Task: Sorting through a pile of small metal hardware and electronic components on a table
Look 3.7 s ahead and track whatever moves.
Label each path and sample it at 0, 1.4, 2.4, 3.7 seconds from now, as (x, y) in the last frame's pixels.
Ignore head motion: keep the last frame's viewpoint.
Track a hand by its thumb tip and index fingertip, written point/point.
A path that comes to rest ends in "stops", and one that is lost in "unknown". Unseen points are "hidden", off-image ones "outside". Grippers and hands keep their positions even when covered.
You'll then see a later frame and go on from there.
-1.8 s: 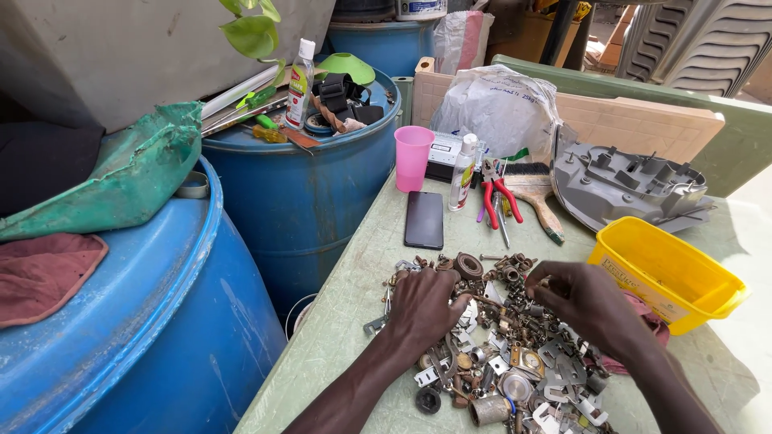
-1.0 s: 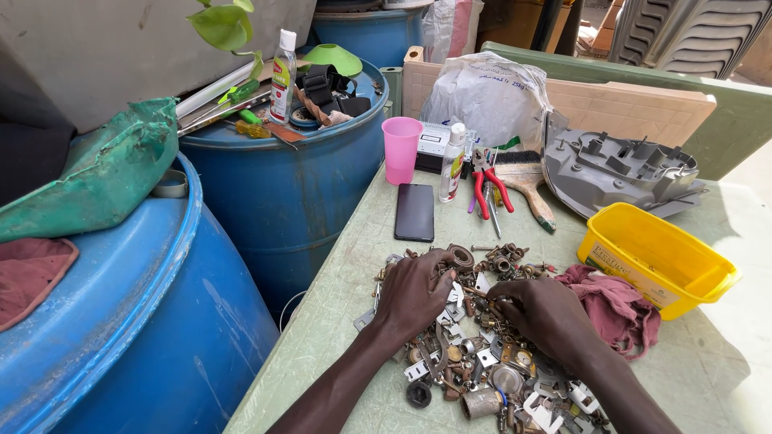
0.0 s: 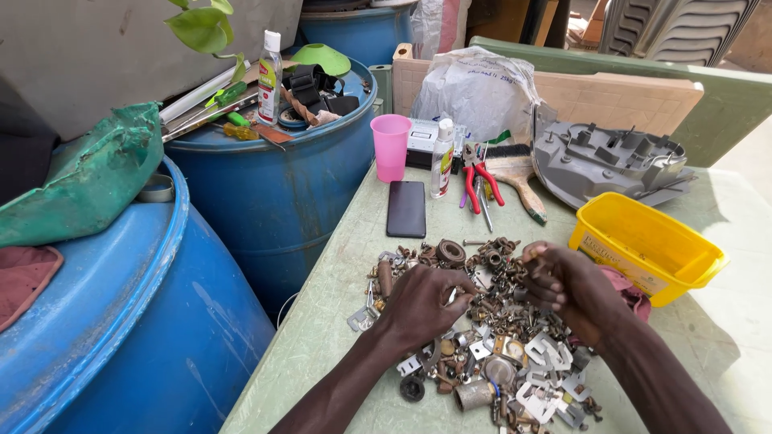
first handful of small brass screws: (534, 270) hidden (465, 305) (462, 299)
left hand: (472, 292)/(486, 289) (502, 307)/(499, 299) (473, 277)/(488, 279) (479, 294)/(498, 278)
right hand: (535, 254)/(525, 265) (509, 286)/(525, 324) (486, 300)/(488, 301) (613, 190)/(600, 196)

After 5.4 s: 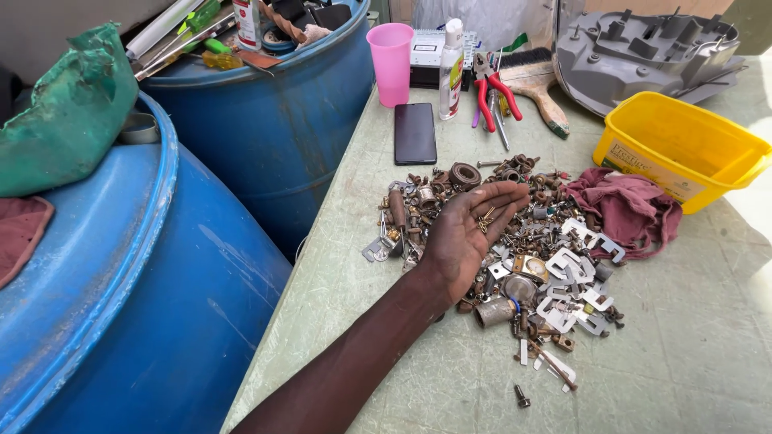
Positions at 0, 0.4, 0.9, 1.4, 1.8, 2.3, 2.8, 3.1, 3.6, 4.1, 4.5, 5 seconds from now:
first handful of small brass screws: (482, 223) (496, 232) (506, 242) (550, 248) (586, 254) hidden hidden hidden hidden hidden hidden hidden
left hand: (485, 193)/(515, 182) (475, 184)/(520, 185) (477, 195)/(523, 192) (580, 261)/(587, 190) (563, 250)/(559, 174) (499, 221)/(507, 169) (487, 257)/(515, 239) (500, 266)/(520, 241) (503, 243)/(509, 231) (494, 227)/(502, 220) (488, 215)/(491, 215) (495, 223)/(497, 205)
right hand: (638, 40)/(613, 62) (505, 243)/(494, 216) (579, 211)/(560, 224) (525, 254)/(516, 261) (592, 208)/(590, 231) (652, 137)/(651, 126) (536, 263)/(522, 260) (554, 261)/(532, 251) (554, 245)/(542, 237) (542, 256)/(527, 249) (504, 251)/(500, 247) (535, 231)/(523, 233)

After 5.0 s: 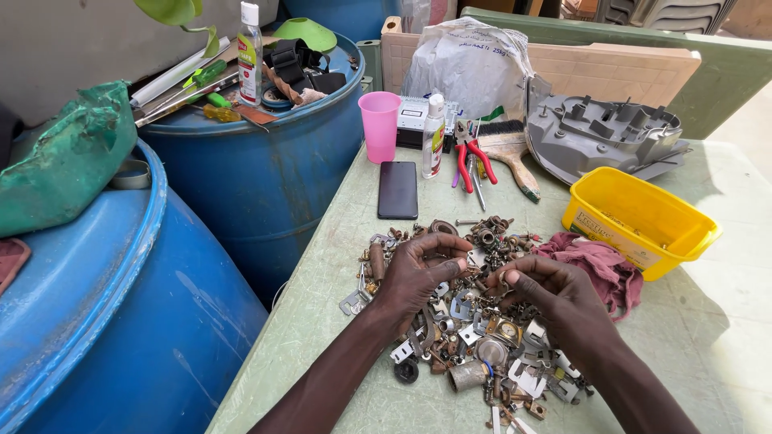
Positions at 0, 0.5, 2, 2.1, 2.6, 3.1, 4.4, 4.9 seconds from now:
second handful of small brass screws: (503, 287) (502, 310) hidden hidden hidden (607, 270) hidden (592, 319)
left hand: (468, 266)/(471, 249) (500, 288)/(509, 241) (403, 240)/(429, 209) (400, 238)/(426, 208) (408, 243)/(434, 214) (467, 267)/(483, 241) (511, 319)/(521, 315) (494, 290)/(519, 288)
right hand: (505, 275)/(494, 277) (505, 276)/(488, 279) (518, 237)/(510, 242) (527, 239)/(519, 243) (502, 236)/(506, 234) (608, 265)/(601, 270) (573, 294)/(557, 293) (551, 327)/(543, 327)

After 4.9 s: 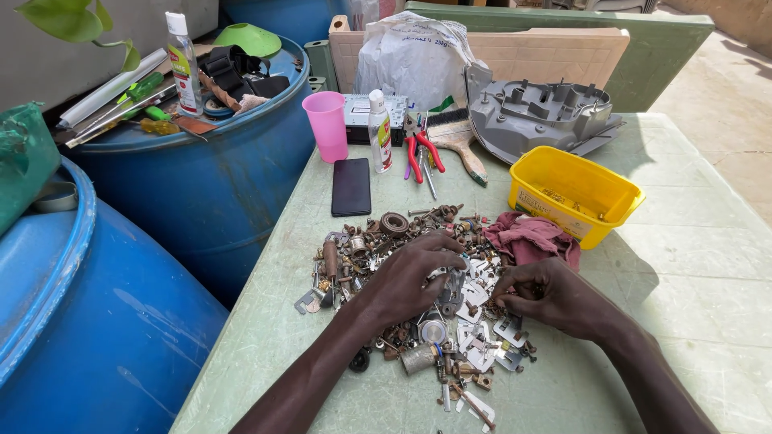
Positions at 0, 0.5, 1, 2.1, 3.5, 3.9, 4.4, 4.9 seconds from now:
left hand: (441, 273)/(464, 269) (440, 292)/(451, 289) (451, 300)/(464, 287) (448, 287)/(454, 291) (437, 281)/(475, 267) (435, 286)/(441, 296) (412, 256)/(436, 248) (390, 218)/(405, 204)
right hand: (496, 302)/(489, 304) (487, 301)/(483, 303) (507, 249)/(515, 272) (502, 295)/(505, 303) (491, 312)/(464, 308) (520, 277)/(492, 282) (511, 286)/(492, 286) (595, 166)/(570, 160)

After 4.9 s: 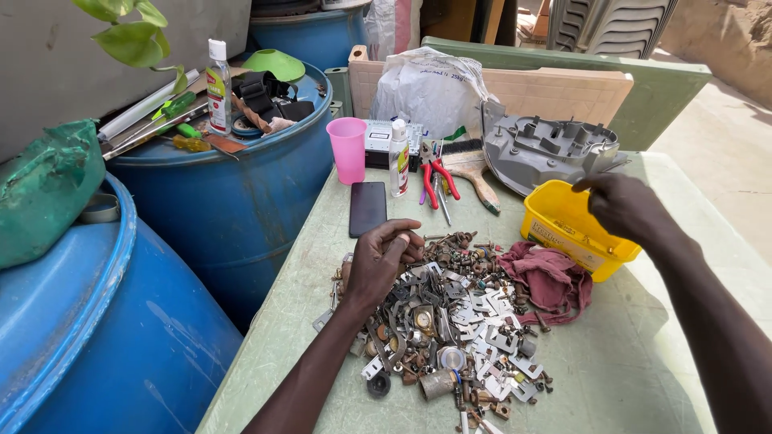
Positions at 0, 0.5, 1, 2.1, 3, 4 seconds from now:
bunch of flat gray metal plates: hidden hidden hidden hidden (457, 289) (501, 310)
left hand: (406, 239)/(421, 226) (435, 268)/(445, 253) (415, 282)/(441, 272) (453, 300)/(457, 299) (445, 279)/(449, 284) (473, 293)/(480, 290)
right hand: (601, 198)/(576, 191) (522, 357)/(506, 325) (474, 322)/(477, 311) (465, 334)/(470, 331) (464, 343)/(471, 315) (477, 311)/(480, 306)

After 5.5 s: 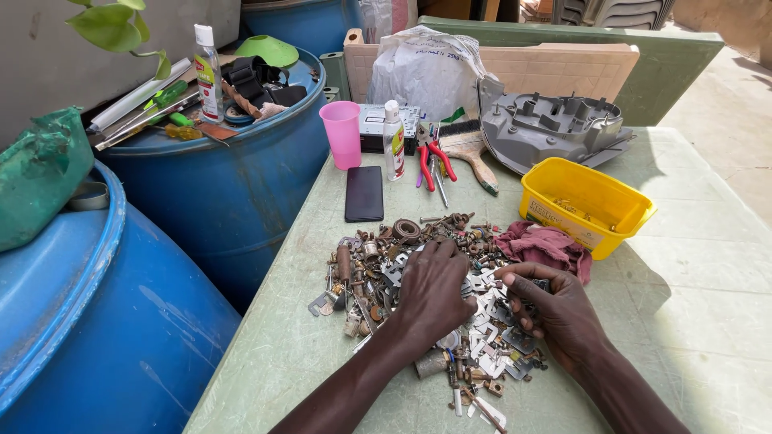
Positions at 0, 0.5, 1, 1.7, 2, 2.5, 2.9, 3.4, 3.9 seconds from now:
bunch of flat gray metal plates: (537, 287) (544, 285) (510, 281) (516, 292) (526, 293) (751, 370) outside outside outside
left hand: (467, 299)/(464, 280) (455, 259)/(455, 272) (485, 261)/(489, 262) (499, 290)/(504, 271) (501, 285)/(496, 242) (482, 272)/(485, 242) (481, 280)/(488, 241) (460, 266)/(475, 230) (453, 281)/(475, 279)
right hand: (504, 276)/(496, 275) (510, 274)/(502, 271) (490, 278)/(493, 287) (505, 269)/(488, 267) (521, 263)/(513, 268) (694, 336)/(691, 355) (756, 421)/(756, 386) (755, 396)/(735, 349) (495, 313)/(491, 305)

